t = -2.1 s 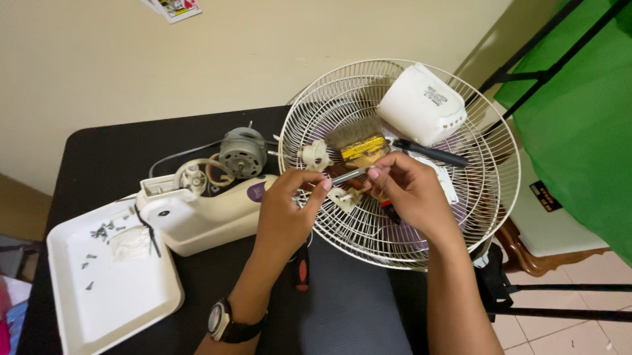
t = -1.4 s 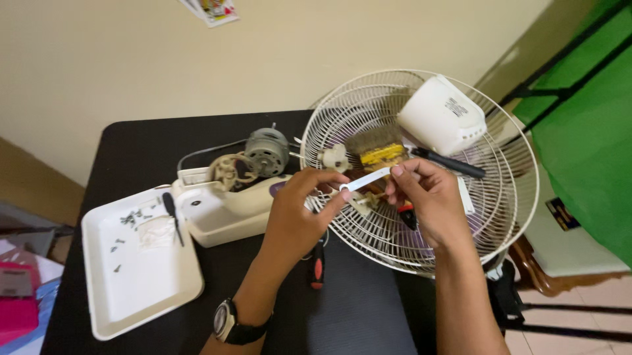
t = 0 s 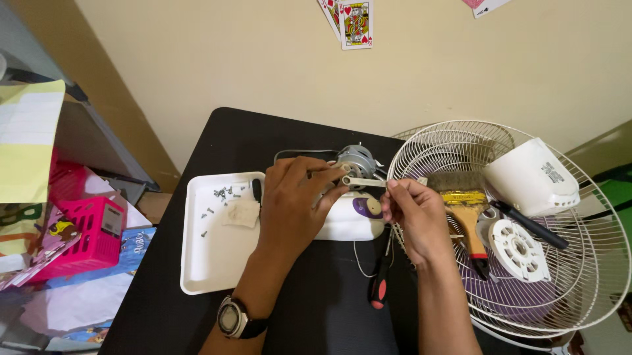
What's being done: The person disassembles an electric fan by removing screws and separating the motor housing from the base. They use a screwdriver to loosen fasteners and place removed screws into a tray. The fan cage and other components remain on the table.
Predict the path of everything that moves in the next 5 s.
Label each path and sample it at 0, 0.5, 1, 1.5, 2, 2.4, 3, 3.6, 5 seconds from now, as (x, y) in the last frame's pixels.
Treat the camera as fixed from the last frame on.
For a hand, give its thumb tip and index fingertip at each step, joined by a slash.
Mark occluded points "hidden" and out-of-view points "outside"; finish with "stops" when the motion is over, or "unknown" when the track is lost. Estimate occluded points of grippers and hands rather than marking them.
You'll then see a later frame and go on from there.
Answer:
flat metal link bar: (367, 182) (366, 182) (362, 181) (366, 179) (365, 190) (383, 183) (350, 186) (332, 176) (324, 183)
left hand: (344, 189)/(340, 171) (345, 185)/(342, 172) (345, 186)/(341, 175) (344, 188)/(341, 175) (344, 185)/(345, 172) (342, 182)/(341, 168) (356, 189)/(352, 175) (317, 192)/(343, 171) (328, 189)/(325, 178)
right hand: (393, 182)/(387, 198) (389, 183)/(384, 200) (381, 182)/(373, 192) (394, 186)/(384, 172) (384, 212)/(379, 199) (407, 204)/(405, 197) (369, 217)/(368, 200) (383, 206)/(377, 196) (349, 192)/(347, 185)

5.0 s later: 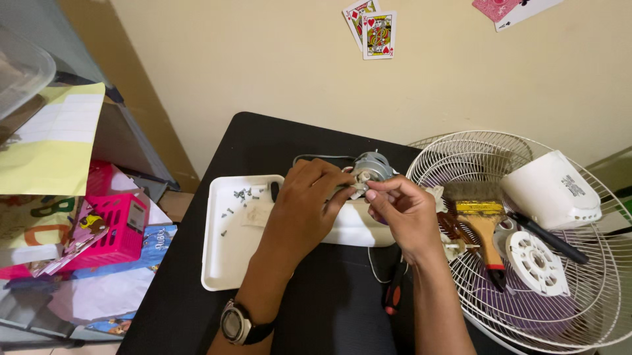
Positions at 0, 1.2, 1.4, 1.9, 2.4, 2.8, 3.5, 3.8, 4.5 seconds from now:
left hand: (352, 190)/(350, 180) (352, 191)/(349, 184) (353, 193)/(350, 186) (327, 199)/(319, 181) (331, 214)/(321, 203) (323, 175)/(320, 161) (336, 200)/(326, 187) (330, 196)/(323, 186) (332, 189)/(327, 178)

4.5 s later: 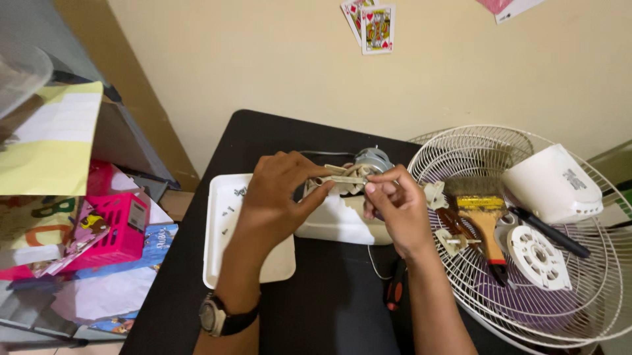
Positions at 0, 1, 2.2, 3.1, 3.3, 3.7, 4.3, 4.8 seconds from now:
flat metal link bar: (344, 179) (397, 185) (369, 176) (344, 181) (344, 180) (346, 188) (348, 182) (343, 176)
left hand: (332, 185)/(327, 173) (378, 194)/(382, 174) (330, 179)/(347, 166) (335, 183)/(333, 167) (334, 189)/(328, 170) (336, 209)/(329, 190) (332, 192)/(325, 178) (326, 177)/(319, 169)
right hand: (368, 187)/(372, 185) (407, 186)/(409, 180) (391, 187)/(390, 170) (370, 190)/(367, 178) stops

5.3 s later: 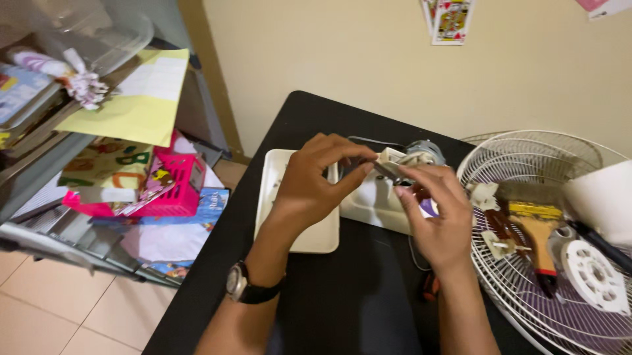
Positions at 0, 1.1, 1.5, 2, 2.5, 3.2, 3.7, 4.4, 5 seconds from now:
flat metal link bar: (386, 171) (292, 198) (291, 204) (291, 204) (291, 204) (291, 204) (301, 210) (334, 194) (445, 191)
folded white tissue: hidden (303, 185) (299, 183) (282, 185) (286, 187) (286, 198) stops
small metal screw: hidden hidden hidden hidden hidden (297, 178) (321, 201) (371, 207) (467, 186)
left hand: (371, 168)/(370, 155) (267, 184)/(266, 166) (268, 182)/(267, 168) (267, 180)/(267, 168) (266, 180)/(267, 170) (269, 182)/(271, 170) (297, 212)/(300, 207) (336, 198)/(333, 189) (450, 200)/(446, 184)
right hand: (398, 189)/(405, 168) (302, 204)/(307, 204) (305, 195)/(306, 179) (292, 182)/(291, 174) (301, 181)/(295, 174) (307, 181)/(302, 177) (328, 204)/(324, 199) (379, 212)/(374, 205) (473, 197)/(469, 187)

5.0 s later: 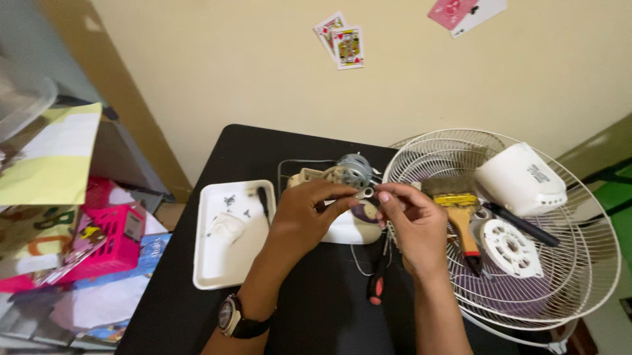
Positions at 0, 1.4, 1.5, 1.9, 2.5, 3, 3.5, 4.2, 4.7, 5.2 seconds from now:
flat metal link bar: (354, 196) (334, 182) (330, 181) (324, 182) (324, 183) (323, 184) (327, 187) (312, 183) (311, 182) (316, 177)
small metal screw: (376, 187) (358, 183) (354, 181) (349, 182) (345, 184) (342, 185) (339, 188) (353, 181) (347, 175) (348, 173)
left hand: (356, 204)/(353, 189) (312, 181)/(311, 170) (307, 182)/(306, 171) (302, 182)/(300, 171) (295, 184)/(298, 179) (315, 191)/(309, 180) (331, 191)/(328, 180) (323, 188)/(329, 174) (320, 189)/(329, 172) (326, 183)/(335, 173)
right hand: (382, 196)/(378, 188) (362, 189)/(360, 181) (357, 187)/(355, 178) (352, 186)/(352, 178) (349, 191)/(348, 183) (346, 191)/(345, 184) (344, 194)/(342, 186) (357, 187)/(356, 178) (354, 182)/(350, 172) (355, 178)/(352, 172)

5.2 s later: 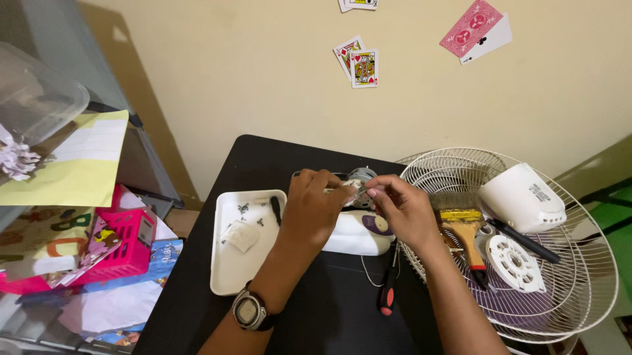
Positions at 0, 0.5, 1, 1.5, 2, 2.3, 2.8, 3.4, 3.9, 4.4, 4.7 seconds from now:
flat metal link bar: (336, 190) (332, 193) (345, 195) stops
left hand: (346, 197)/(354, 187) (333, 199)/(323, 160) (347, 203)/(347, 186) (352, 201)/(349, 186) (352, 201)/(347, 172) (348, 199)/(346, 175) (349, 200)/(346, 181) (341, 201)/(347, 184) stops

